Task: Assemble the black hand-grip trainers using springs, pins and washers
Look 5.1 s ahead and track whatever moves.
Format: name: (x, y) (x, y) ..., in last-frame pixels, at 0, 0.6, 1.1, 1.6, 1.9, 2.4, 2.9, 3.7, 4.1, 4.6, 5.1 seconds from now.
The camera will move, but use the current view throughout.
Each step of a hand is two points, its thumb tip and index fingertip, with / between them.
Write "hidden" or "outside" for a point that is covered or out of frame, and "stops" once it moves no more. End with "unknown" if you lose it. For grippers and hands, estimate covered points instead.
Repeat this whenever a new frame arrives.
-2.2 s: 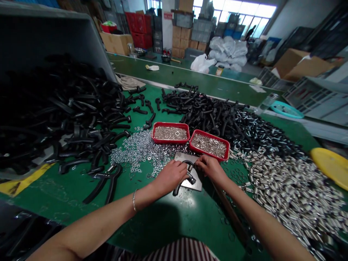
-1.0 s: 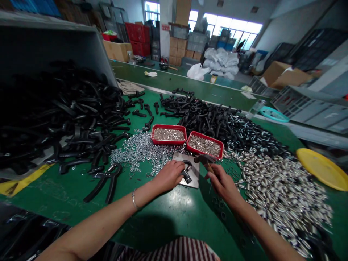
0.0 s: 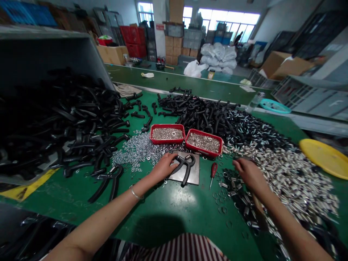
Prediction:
wooden-handled hammer: (253, 193) (248, 180) stops
red-handled screwdriver: (213, 173) (207, 152) (194, 152) (200, 148) (198, 151) (192, 154) (206, 172) stops
left hand: (177, 164)/(179, 155) (183, 168)/(181, 160) (182, 168)/(181, 160) (182, 169)/(181, 160) (182, 169)/(181, 160) (183, 168)/(181, 160) (165, 138)/(166, 137) (159, 132)/(161, 132) (170, 156)/(172, 156) (185, 161)/(184, 162) (183, 163)/(186, 163)
right hand: (232, 163)/(234, 168) (203, 151)/(203, 153) (190, 153)/(191, 154) (196, 147)/(196, 150) (194, 152)/(194, 154) (189, 156)/(189, 158) (212, 159)/(211, 155) (172, 134)/(172, 134) (180, 132)/(179, 133) (195, 162)/(197, 165) (190, 161)/(189, 164)

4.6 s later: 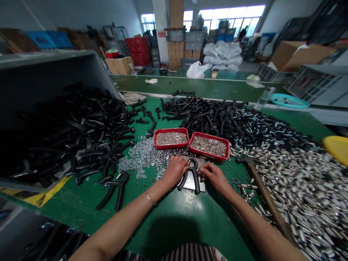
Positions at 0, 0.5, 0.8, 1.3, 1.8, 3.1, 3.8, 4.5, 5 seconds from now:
wooden-handled hammer: (264, 193) (264, 193) (264, 193) (264, 193) (264, 193) (261, 183) (206, 175) (228, 188) (230, 194)
left hand: (190, 166)/(188, 167) (187, 169)/(191, 168) (173, 150)/(176, 151) (166, 136)/(168, 137) (164, 137)/(167, 137) (166, 136)/(168, 135) (165, 134)/(166, 135) (194, 156)/(195, 158) (197, 159)/(198, 160)
right hand: (199, 168)/(201, 170) (194, 167)/(194, 169) (190, 167)/(190, 170) (190, 168)/(191, 171) (190, 169)/(192, 170) (256, 175)/(262, 180) (200, 170)/(205, 179) (225, 171)/(219, 177) (221, 174)/(218, 180)

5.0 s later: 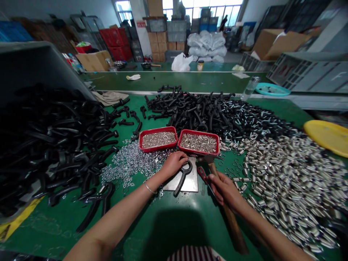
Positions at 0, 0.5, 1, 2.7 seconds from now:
black hand-grip trainer: (184, 174) (183, 175) (183, 175) (167, 175)
wooden-handled hammer: (222, 194) (226, 187) (227, 192) (222, 180)
left hand: (187, 159)/(188, 160) (189, 161)/(189, 162) (190, 162)/(190, 164) (163, 187)/(158, 174)
right hand: (212, 173)/(210, 179) (216, 169)/(214, 177) (215, 171)/(210, 173) (218, 181)/(219, 174)

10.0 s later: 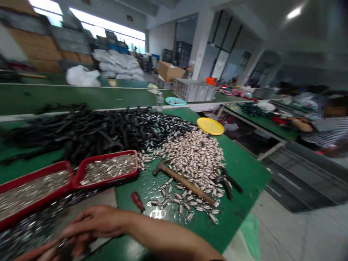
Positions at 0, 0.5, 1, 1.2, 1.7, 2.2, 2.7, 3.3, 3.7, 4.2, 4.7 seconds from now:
black plastic grip handle: hidden hidden hidden outside (56, 244) (79, 219) outside (95, 213) (97, 207) (90, 223) (85, 221)
silver coil spring: hidden (72, 222) (87, 208) (88, 206) (89, 207) (86, 208) (76, 218) (75, 201) (80, 199) (72, 205) (59, 207)

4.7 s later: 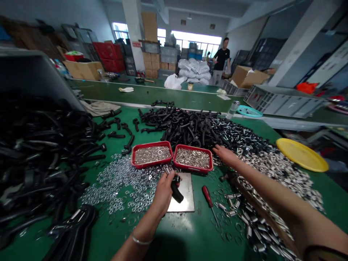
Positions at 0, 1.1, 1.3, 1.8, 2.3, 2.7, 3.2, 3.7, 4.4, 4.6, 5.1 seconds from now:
wooden-handled hammer: (253, 201) (253, 201) (253, 201) (253, 201) (253, 201) (253, 201) (253, 201) (249, 203) (251, 203) (241, 204) (218, 202)
black plastic grip handle: (176, 189) (180, 193) (180, 194) (181, 186) (184, 190) (186, 190) (179, 189) (173, 188) (173, 188) (173, 188) (176, 189)
silver coil spring: (167, 172) (172, 172) (174, 172) (170, 171) (177, 179) (181, 178) (182, 181) stops
left hand: (175, 170)/(176, 174) (179, 174)/(182, 177) (181, 176)/(183, 177) (178, 174)/(178, 177) (181, 179)/(182, 178) (183, 181)/(182, 179) (184, 183)/(181, 182) (186, 157)/(187, 159) (180, 159)/(182, 158) (170, 171)/(170, 171) (179, 178)/(176, 181)
right hand: (218, 153)/(213, 154) (192, 191)/(186, 185) (189, 189)/(186, 188) (181, 190)/(183, 190) (186, 189)/(186, 198) (187, 190)/(183, 200) (189, 201)/(189, 200) (240, 192)/(236, 190) (237, 182)/(236, 189) (232, 187)/(231, 190) (209, 197)/(206, 196)

